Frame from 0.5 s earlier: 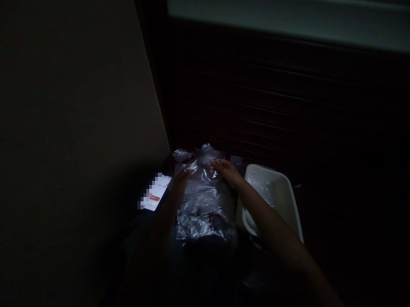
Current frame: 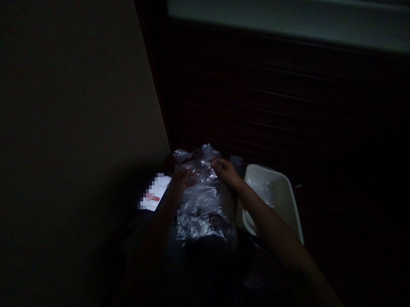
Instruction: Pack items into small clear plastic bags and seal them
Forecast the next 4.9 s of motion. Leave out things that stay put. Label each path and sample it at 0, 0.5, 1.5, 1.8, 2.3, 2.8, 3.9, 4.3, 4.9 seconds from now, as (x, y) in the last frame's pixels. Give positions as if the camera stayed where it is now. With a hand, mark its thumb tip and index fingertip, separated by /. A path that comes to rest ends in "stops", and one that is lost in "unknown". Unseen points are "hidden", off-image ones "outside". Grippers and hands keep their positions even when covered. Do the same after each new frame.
left hand: (190, 171)/(191, 169) (188, 171)/(185, 162) (186, 169)/(187, 170) (186, 169)/(185, 168) (186, 171)/(183, 169) (185, 170)/(182, 167) (184, 170)/(187, 167) (192, 175)/(187, 166) (187, 171)/(184, 167)
right hand: (211, 164)/(209, 162) (212, 164)/(211, 157) (213, 164)/(212, 155) (213, 164)/(212, 159) (214, 164)/(213, 162) (212, 162)/(214, 167) (218, 164)/(224, 159) (217, 163)/(215, 161) (214, 167)/(215, 161)

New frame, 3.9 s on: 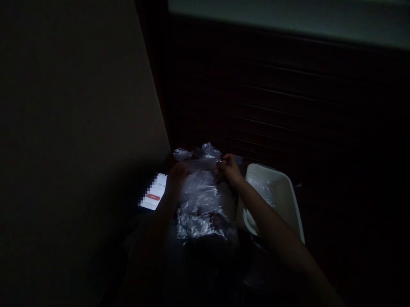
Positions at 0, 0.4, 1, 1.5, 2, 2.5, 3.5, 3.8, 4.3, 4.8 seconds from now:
left hand: (185, 169)/(187, 166) (192, 175)/(188, 165) (188, 170)/(184, 166) (188, 171)/(184, 166) (186, 170)/(185, 166) (187, 171)/(185, 169) (190, 170)/(186, 168) (189, 169)/(186, 169) (189, 171)/(185, 163) (185, 170)/(185, 165)
right hand: (218, 163)/(224, 158) (218, 162)/(216, 160) (215, 166)/(216, 160) (212, 170)/(213, 161) (216, 162)/(214, 161) (216, 162)/(214, 163) (217, 159)/(215, 160) (214, 163)/(215, 160) (219, 162)/(222, 156) (218, 166)/(220, 157)

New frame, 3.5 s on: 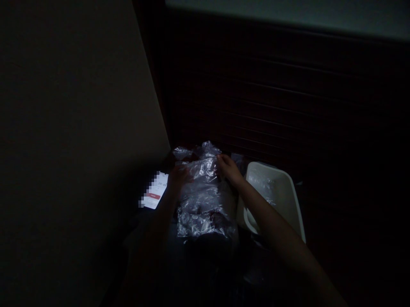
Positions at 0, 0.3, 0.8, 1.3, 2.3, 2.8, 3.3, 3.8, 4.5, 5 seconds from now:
right hand: (216, 157)/(215, 158) (214, 162)/(215, 159) (218, 161)/(222, 155) (218, 164)/(220, 156) (218, 164)/(215, 157) (219, 162)/(217, 159) (218, 164)/(216, 161) (215, 164)/(215, 165) (213, 171)/(213, 166) (213, 174)/(213, 171)

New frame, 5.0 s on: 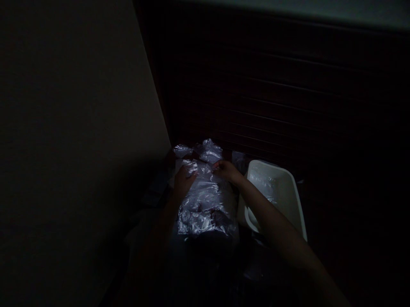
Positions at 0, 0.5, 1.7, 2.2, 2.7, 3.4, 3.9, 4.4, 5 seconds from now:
small clear plastic bag: (202, 171) (204, 173) (205, 175) (204, 171) (203, 172) (199, 170) (272, 168) (273, 202) (268, 206)
left hand: (196, 172)/(192, 167) (199, 176)/(200, 170) (208, 183)/(205, 169) (196, 170)/(195, 167) (201, 171)/(199, 166) (196, 172)/(194, 173) (188, 172)/(190, 170) unknown
right hand: (213, 172)/(214, 169) (211, 174)/(212, 170) (211, 171)/(206, 166) (211, 163)/(207, 159) (208, 169)/(215, 170) (208, 165)/(213, 168) (272, 160)/(273, 164) (245, 195)/(245, 186) (252, 182)/(248, 183)

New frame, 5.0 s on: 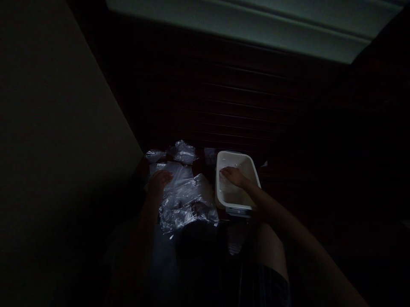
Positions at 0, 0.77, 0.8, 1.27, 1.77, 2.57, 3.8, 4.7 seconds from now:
left hand: (162, 175)/(163, 173) (164, 172)/(165, 173) (164, 172)/(165, 173) (162, 173)/(162, 174) (143, 177)/(141, 176) (144, 195)/(126, 190) (145, 193)/(129, 191) (130, 199)/(124, 193)
right hand: (222, 172)/(220, 173) (225, 169)/(220, 163) (225, 167)/(220, 162) (202, 163)/(200, 161) (207, 162)/(204, 159) (206, 162)/(203, 160) stops

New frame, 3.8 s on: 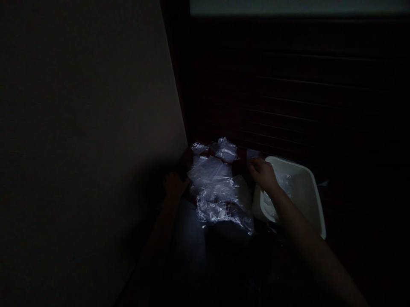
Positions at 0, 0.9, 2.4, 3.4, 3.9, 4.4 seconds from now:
left hand: (187, 179)/(176, 174) (176, 180)/(172, 174) (203, 171)/(203, 165) (208, 169)/(209, 165) stops
right hand: (250, 164)/(246, 162) (249, 164)/(246, 164) (249, 165)/(246, 164) (223, 168)/(221, 165) (217, 172)/(213, 169) (220, 166)/(220, 168)

